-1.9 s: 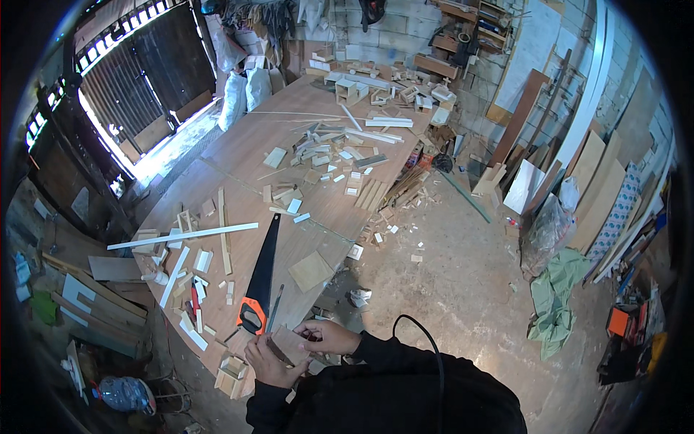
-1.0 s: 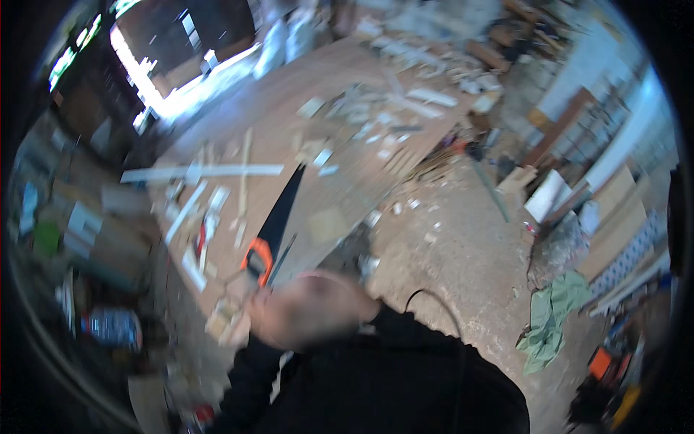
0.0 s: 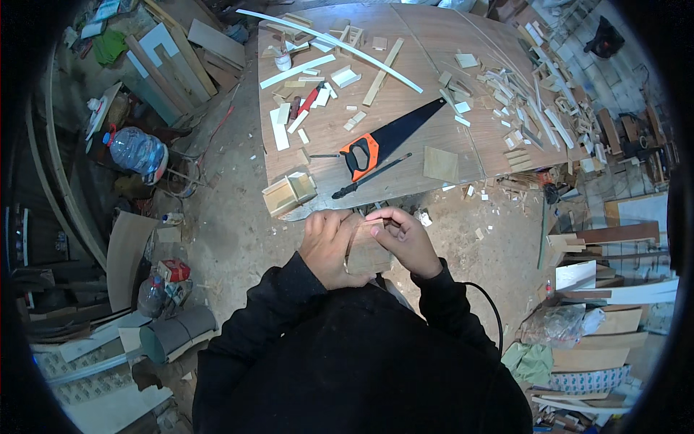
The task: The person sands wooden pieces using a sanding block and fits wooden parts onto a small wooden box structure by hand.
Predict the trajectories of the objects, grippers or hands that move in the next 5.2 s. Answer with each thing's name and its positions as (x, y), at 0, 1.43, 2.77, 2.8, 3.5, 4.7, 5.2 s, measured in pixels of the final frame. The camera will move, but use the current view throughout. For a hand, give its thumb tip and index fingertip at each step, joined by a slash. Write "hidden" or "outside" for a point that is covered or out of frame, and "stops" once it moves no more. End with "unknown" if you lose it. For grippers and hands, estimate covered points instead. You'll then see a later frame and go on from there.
small square plywood panel: (368, 250) (258, 316) (317, 185) (317, 186) (309, 188) (309, 193) (308, 193)
left hand: (367, 273)/(360, 217) (254, 304)/(258, 296) (300, 172)/(305, 172) (300, 175)/(304, 175) (298, 175)/(307, 171) (299, 182)/(310, 177) (294, 184)/(306, 179)
right hand: (375, 231)/(370, 217) (265, 305)/(268, 291) (325, 193)/(336, 184) (325, 195)/(336, 186) (310, 199)/(319, 203) (311, 206)/(313, 212) (305, 206)/(313, 212)

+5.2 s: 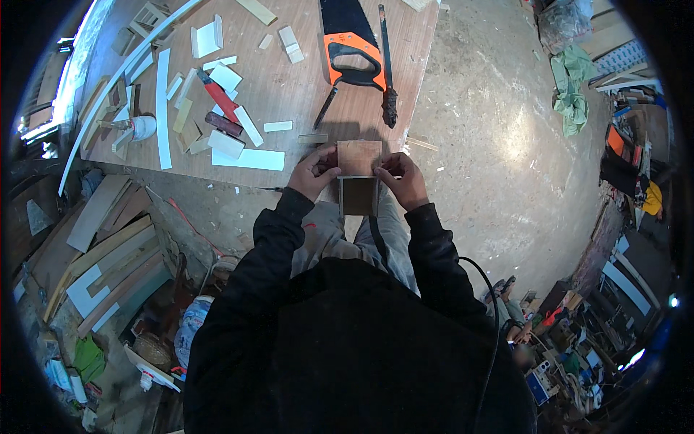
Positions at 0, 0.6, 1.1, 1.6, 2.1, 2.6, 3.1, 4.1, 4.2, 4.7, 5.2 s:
small square plywood panel: (359, 158) (359, 160) (359, 163) (361, 171) (360, 181) (347, 179) (340, 182) (347, 172) (351, 170) (422, 209) (411, 324)
left hand: (339, 171)/(335, 150) (338, 174)/(331, 140) (336, 178)/(336, 147) (335, 183)/(333, 169) (335, 192)/(328, 180) (326, 189)/(315, 183) (311, 193)/(295, 189) (318, 188)/(309, 181) (322, 190)/(313, 178) (349, 230)/(332, 173) (400, 329)/(418, 321)
right hand: (377, 171)/(386, 163) (376, 173)/(386, 150) (378, 177)/(381, 146) (380, 183)/(384, 160) (380, 188)/(384, 170) (376, 183)/(381, 168) (378, 181)/(381, 166) (382, 178)/(387, 159) (387, 178)/(392, 156) (445, 220)/(447, 199) (430, 325)/(435, 320)

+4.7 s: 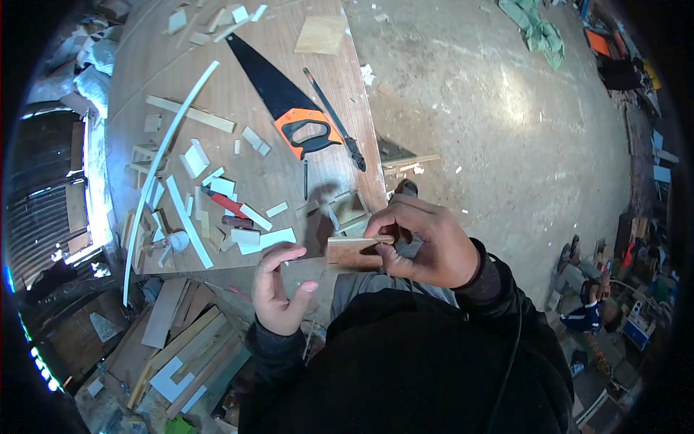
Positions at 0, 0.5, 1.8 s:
small square plywood panel: (358, 252) (375, 347) (448, 382)
left hand: (318, 284)/(288, 249) (375, 352)/(371, 344) (452, 386)/(445, 376)
right hand: (388, 250)/(377, 234) (401, 345)/(391, 341) (457, 380)/(454, 372)

